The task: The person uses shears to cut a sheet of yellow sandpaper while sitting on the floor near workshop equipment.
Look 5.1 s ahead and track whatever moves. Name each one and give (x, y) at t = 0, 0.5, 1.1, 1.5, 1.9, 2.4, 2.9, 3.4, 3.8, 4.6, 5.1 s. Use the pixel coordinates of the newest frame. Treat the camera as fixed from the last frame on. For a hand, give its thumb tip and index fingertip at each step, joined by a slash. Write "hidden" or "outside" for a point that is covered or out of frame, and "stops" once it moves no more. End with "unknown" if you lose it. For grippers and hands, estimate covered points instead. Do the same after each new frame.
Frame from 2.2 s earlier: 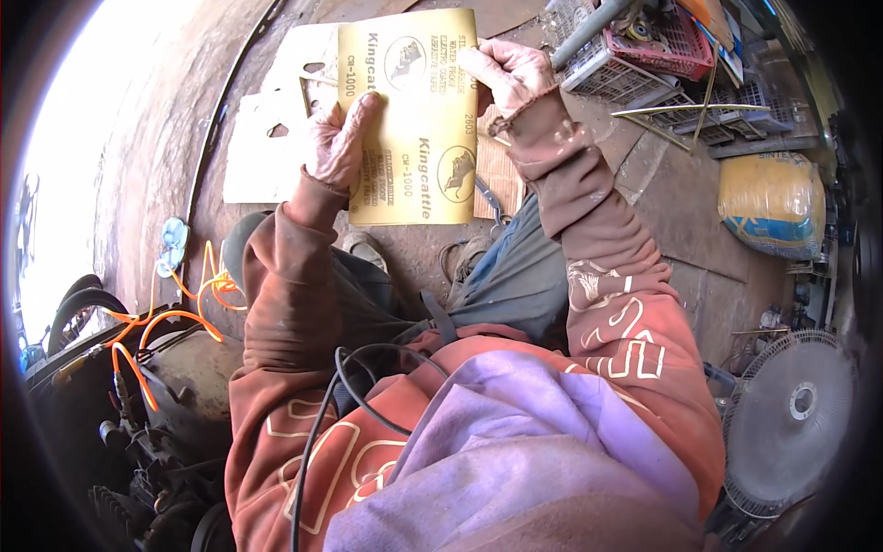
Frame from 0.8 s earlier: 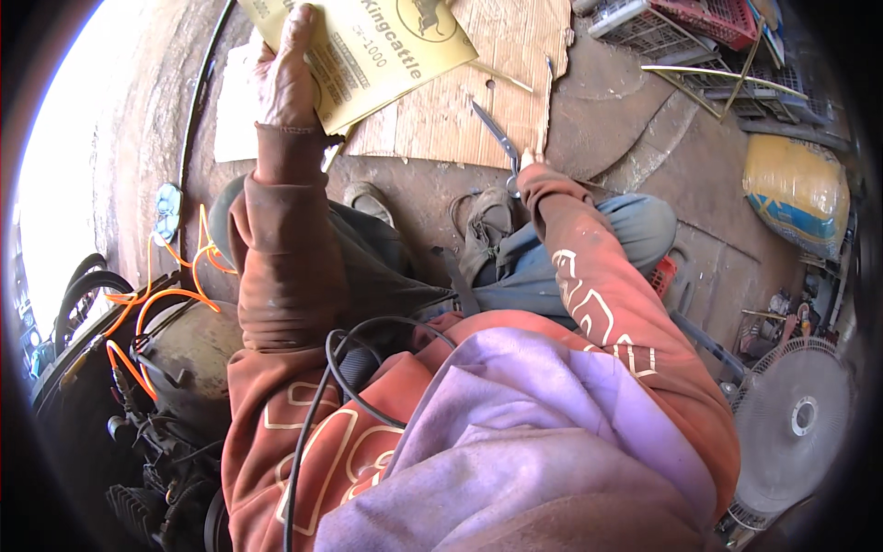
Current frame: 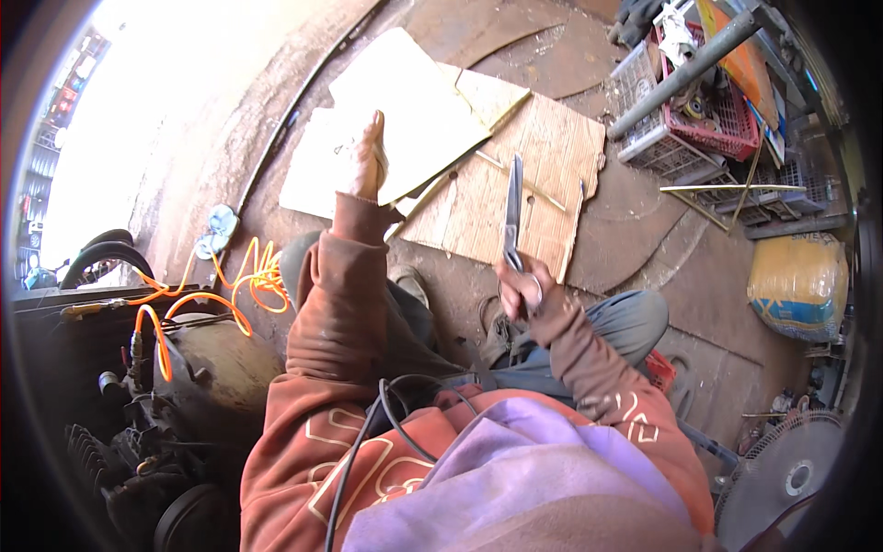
yellow sandpaper sheet: (407, 113) (392, 117) (432, 134) (433, 132) (443, 147) (444, 148) (472, 193) (470, 221) (457, 247) (466, 248) (457, 259)
large metal shears: (512, 237) (512, 299) (524, 284) (515, 294) (530, 295) (526, 293) (507, 309) (503, 327) stops
left hand: (342, 128)/(349, 116) (350, 123)/(361, 112) (394, 133)/(396, 121) (394, 133)/(398, 123) (407, 144)/(407, 128) (413, 145)/(414, 130) (438, 110)/(428, 84) (431, 144)/(446, 117) (455, 168)/(469, 139) (458, 164)/(471, 139) (466, 182)/(481, 155)
right hand: (498, 268)/(493, 281) (549, 344)/(491, 342) (563, 307)/(486, 323) (520, 322)/(487, 334) (547, 318)/(488, 330) (515, 319)/(497, 339) (488, 341)/(497, 348) (490, 362)/(501, 362) (491, 365)/(497, 353) (486, 355)/(496, 354) (496, 360)/(494, 346)

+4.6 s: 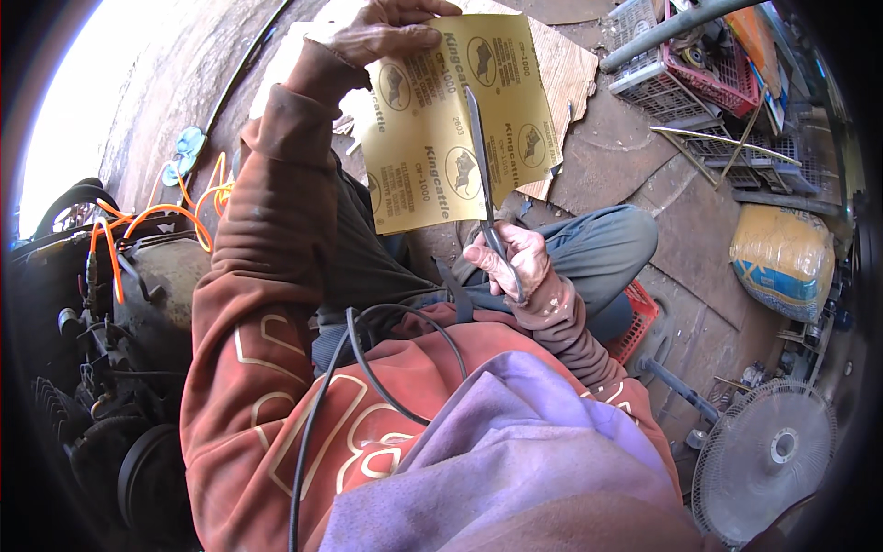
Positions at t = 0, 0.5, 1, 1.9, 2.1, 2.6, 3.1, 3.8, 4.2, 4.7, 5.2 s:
yellow sandpaper sheet: (453, 121) (441, 142) (446, 142) (436, 170) (441, 167) (440, 170) (440, 179) (438, 189) (449, 188) (461, 187) (451, 195)
large metal shears: (488, 207) (484, 208) (493, 206) (495, 201) (500, 200) (494, 205) (500, 191) (501, 187) (507, 185) stops
left hand: (452, 29)/(467, 15) (458, 59)/(475, 39) (460, 50)/(477, 35) (463, 92)/(462, 95) (464, 91)/(463, 94) (466, 93)/(466, 98) (477, 104)/(472, 108) (484, 117)/(472, 121) (485, 113)/(470, 118) (483, 103)/(475, 104) (485, 100)/(475, 103)
right hand: (467, 252)/(478, 255) (479, 254)/(476, 246) (480, 252)/(477, 247) (486, 251)/(480, 247) (490, 245)/(484, 246) (473, 249)/(473, 246) (487, 239)/(480, 237) (485, 243)/(484, 232) (484, 237)/(481, 229) (502, 252)/(481, 231) (524, 252)/(486, 232)

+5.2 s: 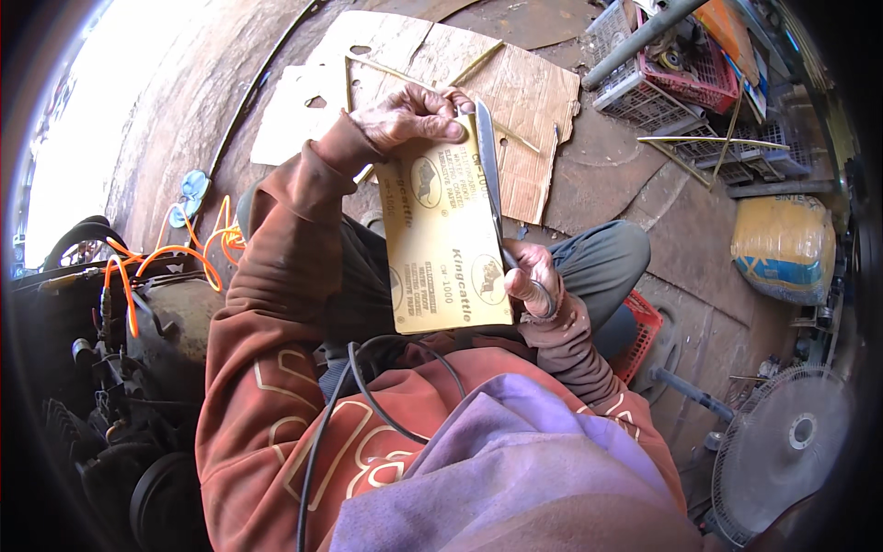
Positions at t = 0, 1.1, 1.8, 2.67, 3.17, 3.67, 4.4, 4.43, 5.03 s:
yellow sandpaper sheet: (441, 228) (444, 225) (449, 230) (451, 241) (441, 227) (437, 208) (458, 82) (462, 82) (481, 140)
large metal shears: (495, 210) (501, 221) (502, 210) (514, 195) (453, 172) (478, 174) (510, 197) stops
left hand: (465, 135)/(457, 139) (472, 143)/(461, 151) (478, 151)/(463, 160) (483, 164)/(463, 172) (476, 165)/(467, 166) (452, 152)/(439, 154) (380, 49)/(389, 51) (379, 47)/(388, 49) (479, 112)/(476, 120)
right hand: (513, 276)/(479, 261) (485, 262)/(476, 266) (486, 252)/(477, 257) (490, 230)/(486, 247) (498, 200)/(498, 229) (474, 186)/(482, 201) (501, 161)/(534, 135) (510, 157)/(548, 131) (469, 155)/(479, 121)

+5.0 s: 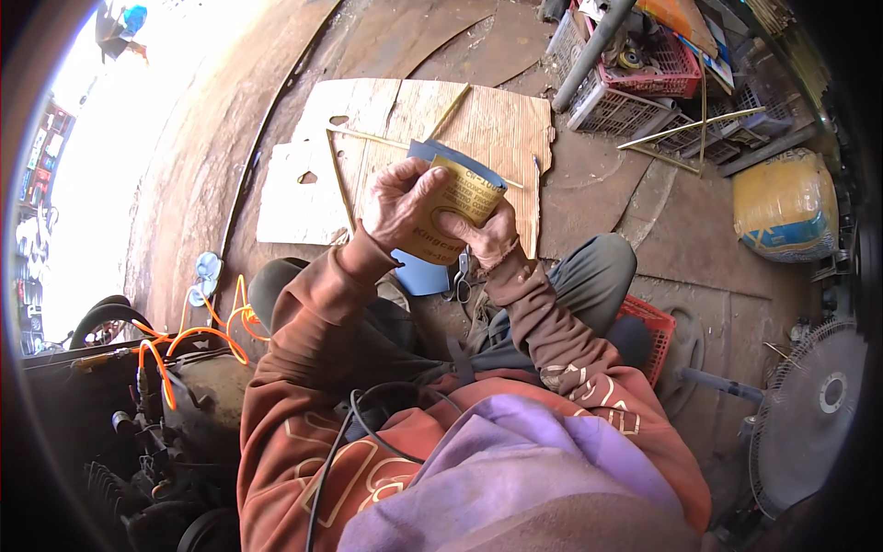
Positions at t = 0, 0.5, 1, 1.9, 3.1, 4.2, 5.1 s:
yellow sandpaper sheet: (450, 201) (457, 203) (458, 207) (449, 191) (385, 152) (378, 145) (370, 145)
large metal shears: (462, 280) (462, 280) (462, 280) (462, 280) (464, 250) (461, 263) (459, 263)
left hand: (442, 177)/(442, 184) (440, 179)/(441, 161) (446, 176)/(444, 147) (445, 173)/(449, 173) (365, 136)/(374, 135) stops
right hand: (442, 218)/(447, 182) (446, 210)/(465, 167) (459, 197)/(470, 177) (474, 180)/(461, 180) (450, 284)/(467, 270) (467, 285)/(472, 282) (473, 287)/(485, 275)

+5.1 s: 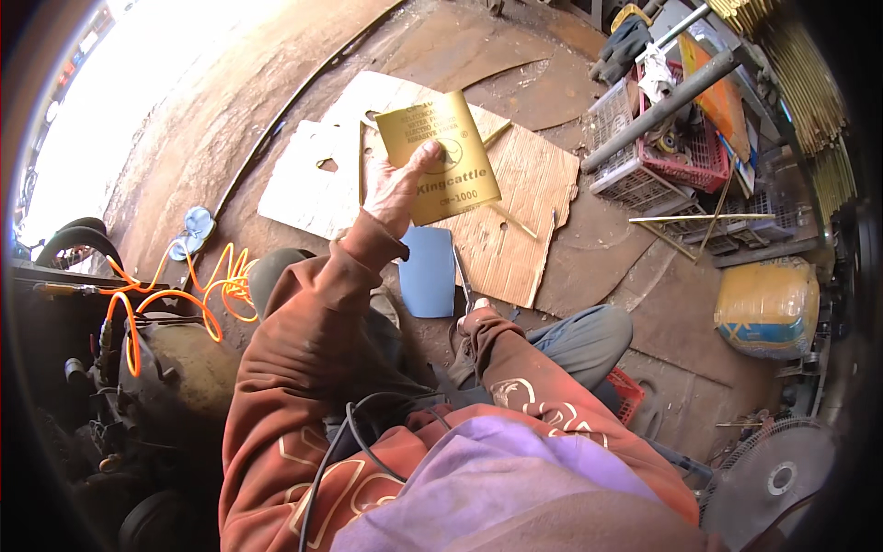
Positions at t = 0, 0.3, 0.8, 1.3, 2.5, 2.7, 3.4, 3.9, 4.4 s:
yellow sandpaper sheet: (439, 157) (445, 160) (443, 158) (410, 133) (447, 173) (447, 174) (459, 184) (465, 198) (470, 201)
large metal shears: (466, 295) (481, 293) (477, 301) (492, 313) (493, 281) (489, 283) (500, 274) stops
left hand: (445, 148)/(447, 146) (441, 147)/(448, 145) (443, 144)/(446, 138) (399, 127)/(401, 123) (445, 163)/(447, 149) (445, 165)/(446, 149) (462, 179)/(465, 162) (471, 190)/(477, 179) (473, 197)/(477, 193)
right hand: (467, 320)/(480, 311) (486, 316)/(494, 310) (469, 318)/(478, 320) (528, 370)/(469, 346) (529, 326)/(474, 332) (498, 333)/(473, 340) (520, 315)/(483, 327) (528, 295)/(483, 316) (514, 301)/(482, 317)

